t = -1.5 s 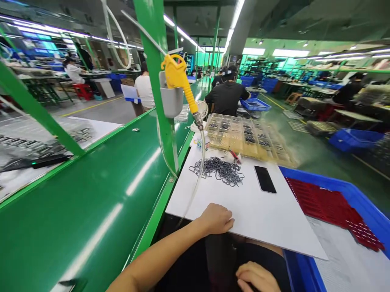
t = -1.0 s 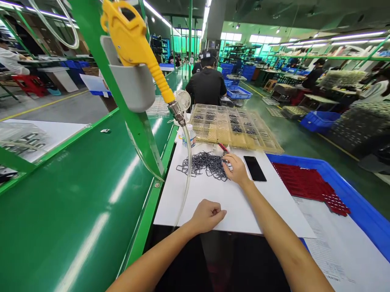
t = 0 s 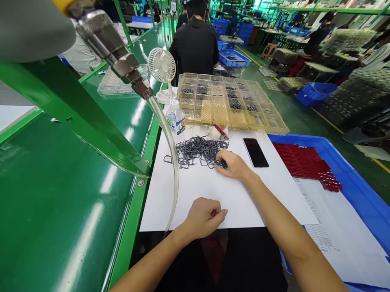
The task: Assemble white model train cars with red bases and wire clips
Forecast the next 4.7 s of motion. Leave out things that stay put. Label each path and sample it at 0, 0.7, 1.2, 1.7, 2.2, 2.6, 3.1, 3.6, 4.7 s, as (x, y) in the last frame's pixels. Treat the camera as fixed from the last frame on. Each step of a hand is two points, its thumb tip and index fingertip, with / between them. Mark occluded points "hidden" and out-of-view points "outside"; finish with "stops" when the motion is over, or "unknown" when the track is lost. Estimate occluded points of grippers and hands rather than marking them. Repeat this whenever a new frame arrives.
right hand: (216, 164)/(216, 162) (215, 161)/(211, 157) (216, 158)/(212, 156) (216, 157)/(215, 155) (217, 155)/(215, 154) (216, 157)/(215, 151) (217, 155)/(217, 149) (219, 152)/(219, 146) (221, 150)/(220, 145)

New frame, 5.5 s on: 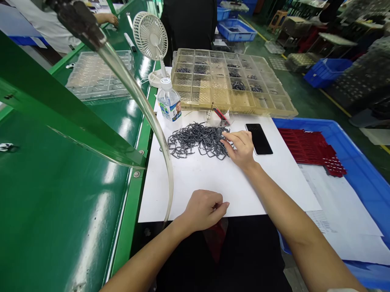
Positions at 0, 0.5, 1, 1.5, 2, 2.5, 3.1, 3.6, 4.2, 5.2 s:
left hand: (225, 203)/(212, 211) (225, 203)/(213, 211) (225, 203)/(213, 211) (225, 203)/(213, 211) (225, 203)/(213, 212) (225, 203)/(212, 211) (225, 202)/(212, 211) (225, 203)/(212, 211) (216, 180)/(210, 182) (219, 186)/(217, 187)
right hand: (222, 140)/(219, 134) (219, 143)/(216, 135) (217, 144)/(214, 138) (216, 145)/(215, 138) (217, 143)/(216, 137) (220, 140)/(218, 133) (218, 145)/(212, 139) (213, 150)/(210, 150) (214, 167)/(210, 165) (215, 163)/(214, 161)

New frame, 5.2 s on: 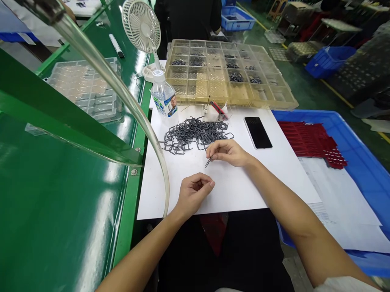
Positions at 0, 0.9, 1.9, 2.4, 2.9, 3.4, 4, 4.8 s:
dark wire clip: (208, 161) (212, 165) (210, 171) (208, 172) (210, 173) (210, 168) (214, 163) (209, 169)
left hand: (217, 181)/(215, 182) (219, 186)/(218, 178) (220, 186)/(221, 180) (221, 187)/(220, 180) (221, 186)/(219, 179) (222, 187)/(219, 179) (218, 184)/(215, 175) (218, 185)/(216, 182)
right hand: (212, 159)/(211, 157) (211, 161)/(210, 159) (209, 169)/(207, 166) (209, 167)/(207, 164) (207, 168)/(206, 167) (209, 161)/(208, 159) (211, 161)/(210, 157) (207, 166)/(209, 162)

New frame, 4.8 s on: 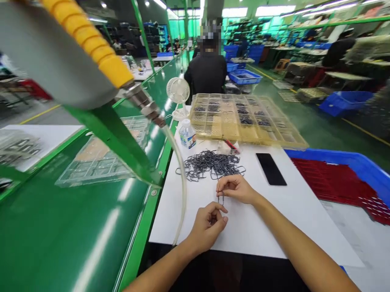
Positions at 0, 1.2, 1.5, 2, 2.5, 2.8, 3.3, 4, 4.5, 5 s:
left hand: (229, 217)/(228, 214) (225, 211)/(228, 222) (224, 209)/(228, 221) (225, 212)/(228, 218) (228, 217)/(230, 213) (228, 219)/(228, 203) (230, 226)/(224, 192) stops
right hand: (219, 196)/(221, 192) (221, 203)/(221, 201) (223, 201)/(218, 199) (224, 204)/(220, 193) (225, 206)/(221, 194) (225, 203)/(221, 189) (225, 207)/(220, 189) (228, 206)/(222, 189) (229, 208)/(223, 192) (227, 216)/(217, 196)

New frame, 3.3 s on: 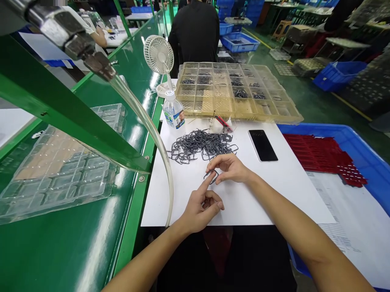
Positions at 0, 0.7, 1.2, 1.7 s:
right hand: (215, 187)/(210, 169) (219, 186)/(212, 169) (220, 188)/(213, 172) (218, 195)/(208, 176)

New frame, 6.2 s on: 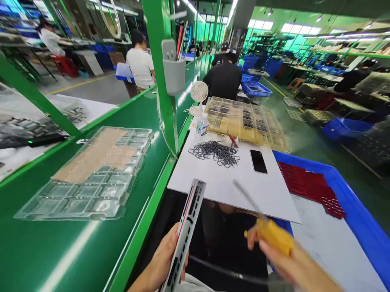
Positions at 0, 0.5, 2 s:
yellow air blow gun: hidden outside (245, 273)
white model train car with red stripe: (185, 235) (197, 225) (201, 219)
left hand: (177, 230)/(190, 219) (190, 232)/(195, 216) (189, 228)/(194, 216)

